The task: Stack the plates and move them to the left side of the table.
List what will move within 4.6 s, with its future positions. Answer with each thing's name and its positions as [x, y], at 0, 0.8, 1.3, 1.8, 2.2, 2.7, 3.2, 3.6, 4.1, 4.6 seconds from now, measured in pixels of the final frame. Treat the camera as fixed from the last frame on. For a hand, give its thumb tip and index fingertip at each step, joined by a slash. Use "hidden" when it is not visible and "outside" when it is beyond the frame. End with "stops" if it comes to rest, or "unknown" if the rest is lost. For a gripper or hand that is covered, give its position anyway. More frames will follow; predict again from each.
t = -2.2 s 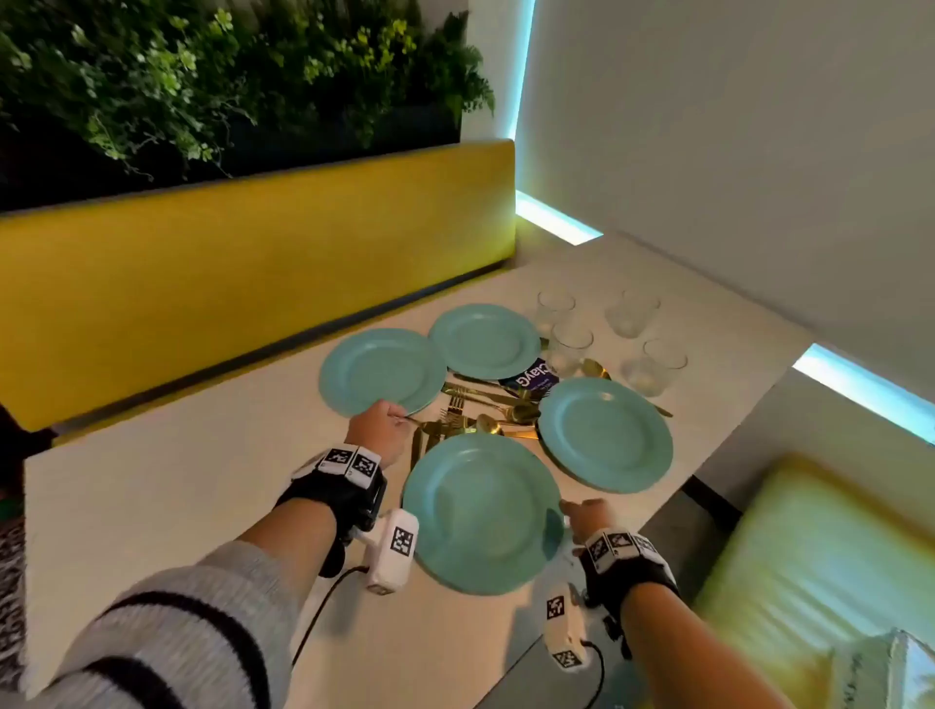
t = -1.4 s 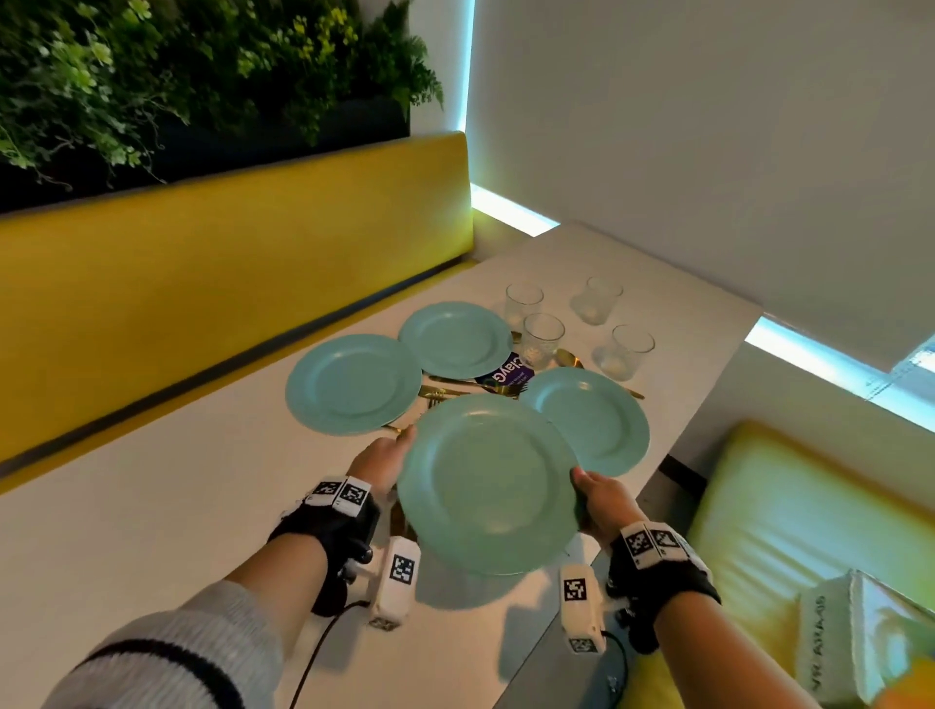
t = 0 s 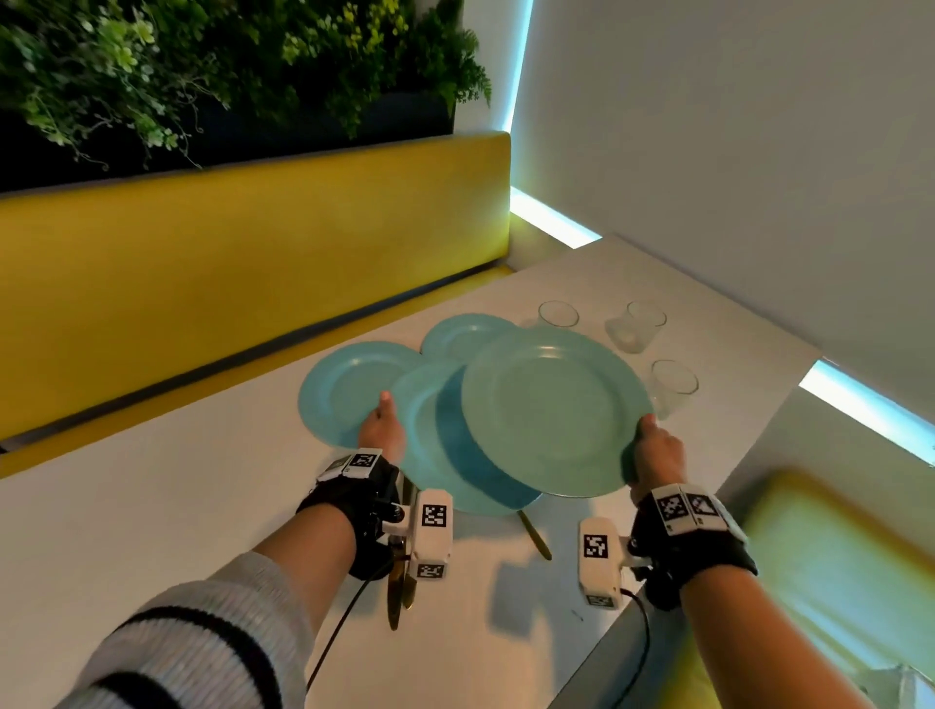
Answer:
teal plate: [557, 411] [397, 396] [306, 370] [301, 375] [334, 371] [359, 389] [353, 390] [375, 387] [355, 442] [309, 544]
teal plate: [355, 389] [374, 388] [385, 387] [379, 351] [393, 333] hidden hidden hidden hidden hidden
teal plate: [467, 339] [467, 339] [467, 339] [467, 339] [467, 339] [467, 339] [479, 352] [473, 340] [444, 437] hidden
left hand: [381, 388]/[394, 409] [330, 367]/[319, 384] [230, 366]/[221, 367] [216, 370]/[215, 374] [237, 360]/[230, 357] [276, 369]/[269, 361] [275, 365]/[265, 359] [295, 355]/[283, 349] [255, 419]/[243, 414] [203, 555]/[191, 540]
right hand: [651, 419]/[626, 425] [467, 383]/[466, 395] [429, 393]/[444, 395] [419, 334]/[419, 352] [419, 331]/[408, 345] [434, 355]/[421, 367] [493, 391]/[500, 389] [491, 373]/[514, 369] [457, 416]/[455, 427] [370, 508]/[369, 517]

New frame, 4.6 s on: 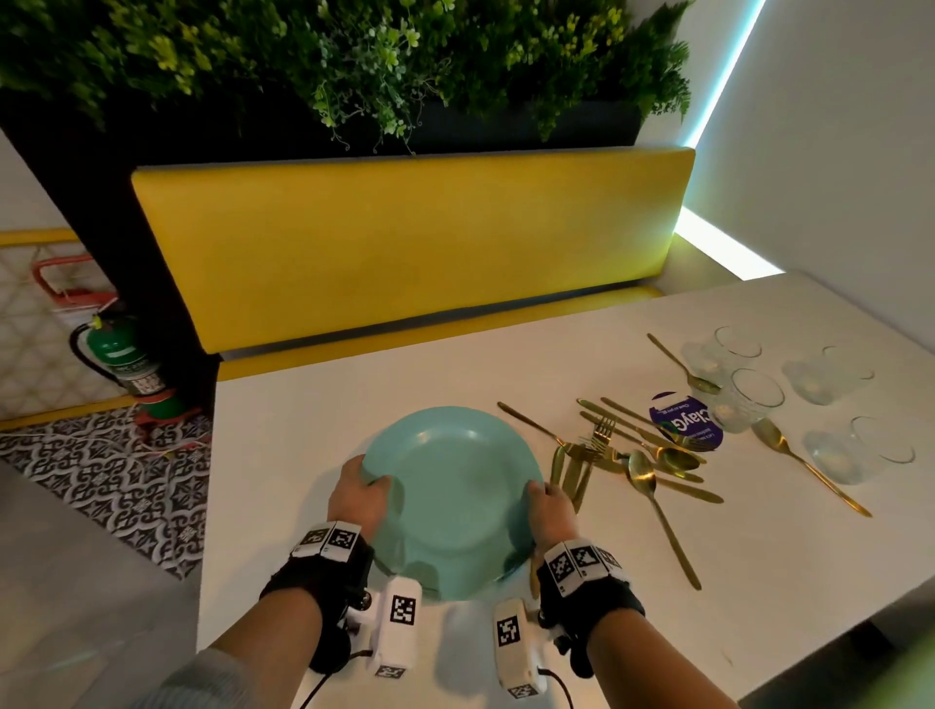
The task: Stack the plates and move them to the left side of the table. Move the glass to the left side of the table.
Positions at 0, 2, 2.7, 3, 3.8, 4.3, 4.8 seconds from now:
teal plate: [451, 500] [327, 439] [323, 426] stops
clear drinking glass: [748, 399] [748, 399] [748, 399] [748, 399] [748, 399] [746, 396] [748, 380]
left hand: [394, 477]/[378, 463] [232, 428]/[234, 448] [248, 428]/[234, 432] [371, 402]/[379, 394] [747, 409]/[695, 381] [773, 427]/[724, 385] [783, 403]/[721, 383]
right hand: [529, 481]/[521, 490] [370, 423]/[375, 429] [416, 432]/[408, 427] [539, 458]/[526, 455] [844, 486]/[887, 491] [817, 468]/[867, 468] [824, 450]/[870, 453]

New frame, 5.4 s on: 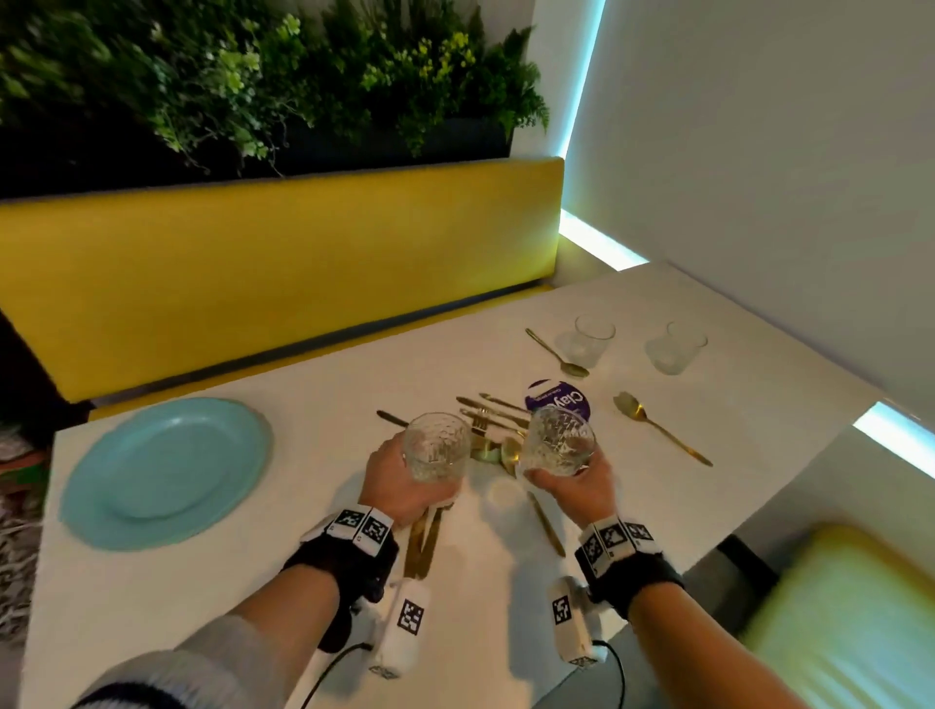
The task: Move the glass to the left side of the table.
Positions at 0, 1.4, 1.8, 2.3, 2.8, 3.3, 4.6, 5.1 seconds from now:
clear drinking glass: [435, 450] [108, 595] [106, 582] [91, 586] stops
clear drinking glass: [558, 443] [201, 565] [186, 553] stops
clear drinking glass: [590, 341] [590, 341] [590, 341] [590, 341] [590, 341] [590, 341] [580, 331] [549, 368]
clear drinking glass: [681, 346] [681, 346] [681, 346] [681, 346] [681, 346] [681, 346] [682, 349] [646, 377]
left hand: [456, 488]/[428, 444] [143, 629]/[83, 602] [146, 606]/[96, 586] [143, 602]/[30, 582] [283, 432]/[275, 405] [553, 367]/[516, 346] [607, 344]/[568, 333] [571, 394]/[540, 364]
right hand: [517, 472]/[557, 443] [189, 609]/[257, 534] [183, 601]/[243, 528] [199, 604]/[257, 522] [378, 485]/[375, 474] [632, 401]/[639, 402] [656, 354]/[691, 354] [613, 394]/[650, 380]

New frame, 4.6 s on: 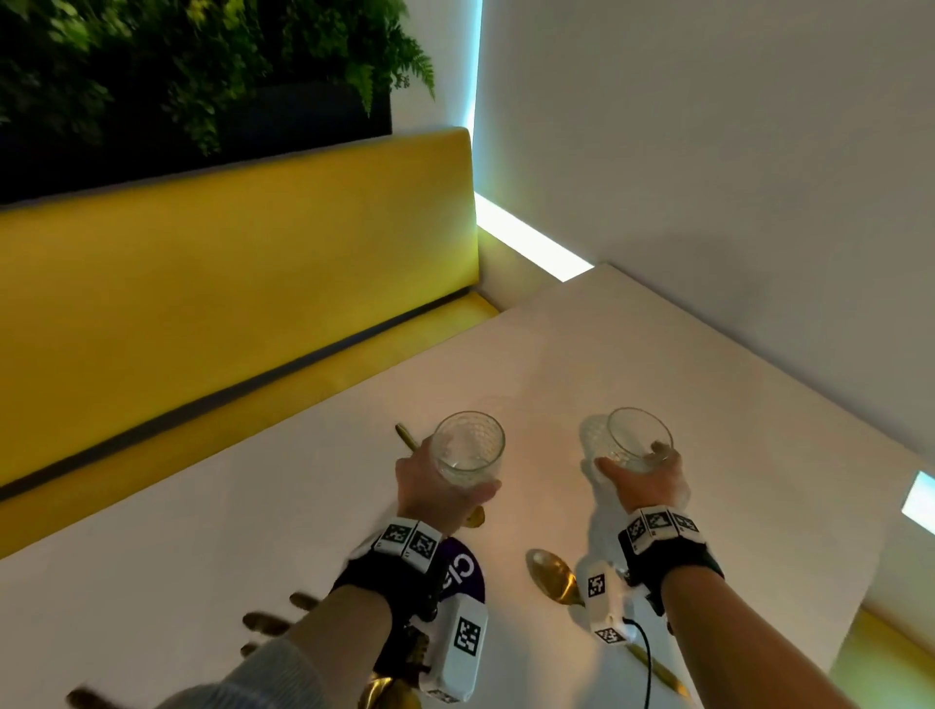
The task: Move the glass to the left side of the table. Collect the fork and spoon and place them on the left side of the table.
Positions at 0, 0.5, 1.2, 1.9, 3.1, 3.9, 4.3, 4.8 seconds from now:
clear drinking glass: [467, 449] [345, 655] outside outside outside outside stops
clear drinking glass: [638, 443] [555, 631] outside hidden outside hidden hidden hidden
left hand: [508, 482]/[455, 443] outside/[340, 622] unknown
right hand: [598, 458]/[652, 445] [502, 643]/[576, 583] outside outside outside outside outside outside

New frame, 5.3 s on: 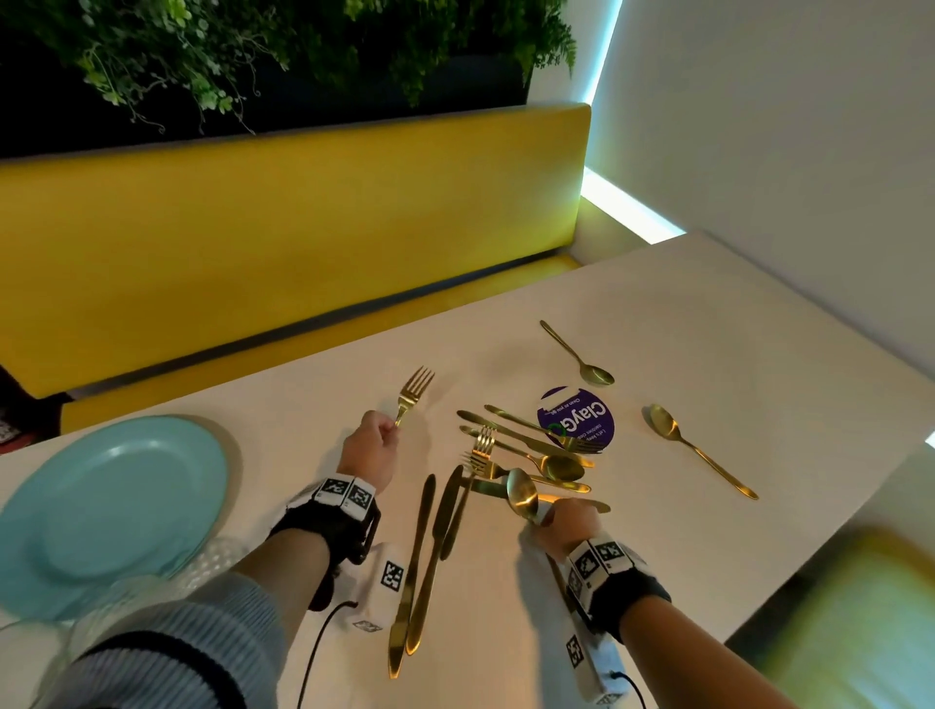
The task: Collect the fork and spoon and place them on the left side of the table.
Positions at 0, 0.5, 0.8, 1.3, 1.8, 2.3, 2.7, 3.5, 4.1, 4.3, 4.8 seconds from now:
gold fork: [405, 405] [437, 414] [449, 406] [452, 402] [412, 401] [407, 391] hidden hidden hidden hidden hidden
gold spoon: [532, 515] [497, 459] [465, 421] [465, 405] [423, 406] [418, 397] hidden hidden hidden hidden hidden
gold fork: [494, 472] [494, 472] [494, 472] [494, 472] [498, 468] [476, 391] [441, 405] [402, 417] [401, 407] [400, 406] hidden
gold fork: [467, 485] [467, 485] [467, 485] [467, 485] [467, 485] hidden hidden [474, 478] [433, 417] [422, 416] [405, 408]
left hand: [396, 425]/[392, 422] [437, 444]/[456, 458] [467, 434]/[474, 443] [464, 435]/[468, 439] [418, 434]/[432, 437] [429, 429]/[436, 425] [448, 454]/[459, 448] [403, 451]/[415, 449] [417, 435]/[427, 443] [413, 422]/[428, 444] [414, 435]/[424, 440]
right hand: [523, 527]/[537, 534] [495, 469]/[496, 477] [459, 433]/[466, 437] [483, 424]/[484, 431] [517, 464]/[523, 468] [475, 409]/[474, 410] [443, 438]/[445, 449] [471, 493]/[478, 496] [426, 452]/[435, 456] [412, 463]/[419, 467] [478, 432]/[487, 439]

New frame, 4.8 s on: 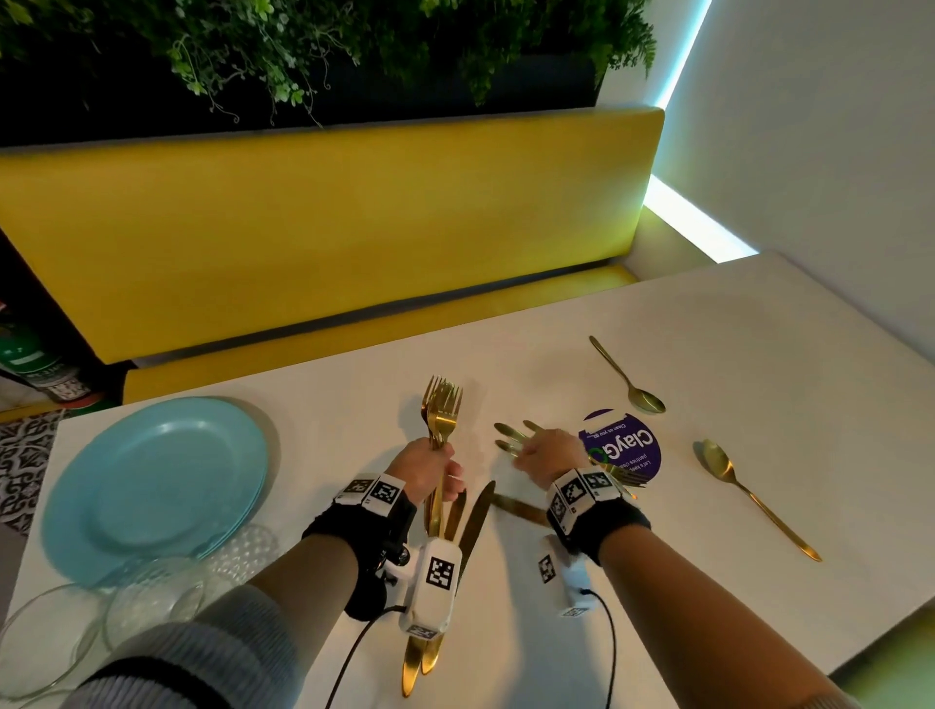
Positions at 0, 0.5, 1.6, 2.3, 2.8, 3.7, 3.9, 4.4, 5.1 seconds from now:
gold spoon: hidden [537, 469] [530, 404] [494, 397] [498, 371] hidden hidden hidden hidden
gold fork: [606, 466] [606, 466] hidden [575, 436] [549, 420] [523, 371] [507, 357] [503, 340] [516, 328]
gold spoon: [628, 380] [628, 380] [628, 380] [628, 380] [628, 380] [628, 380] [628, 380] [617, 364] [585, 383]
left hand: [449, 448]/[459, 455] [446, 439]/[456, 440] [491, 460]/[504, 459] [480, 427]/[489, 434] [484, 406]/[491, 404] [492, 416]/[501, 420] [482, 402]/[485, 407] [470, 384]/[476, 393] [482, 377]/[485, 382]
right hand: [515, 451]/[524, 459] [554, 467]/[556, 468] [498, 434]/[490, 436] [578, 449]/[585, 456] [543, 419]/[536, 418] [554, 379]/[546, 380] [618, 371]/[618, 370] [631, 388]/[631, 395] [599, 371]/[600, 372]

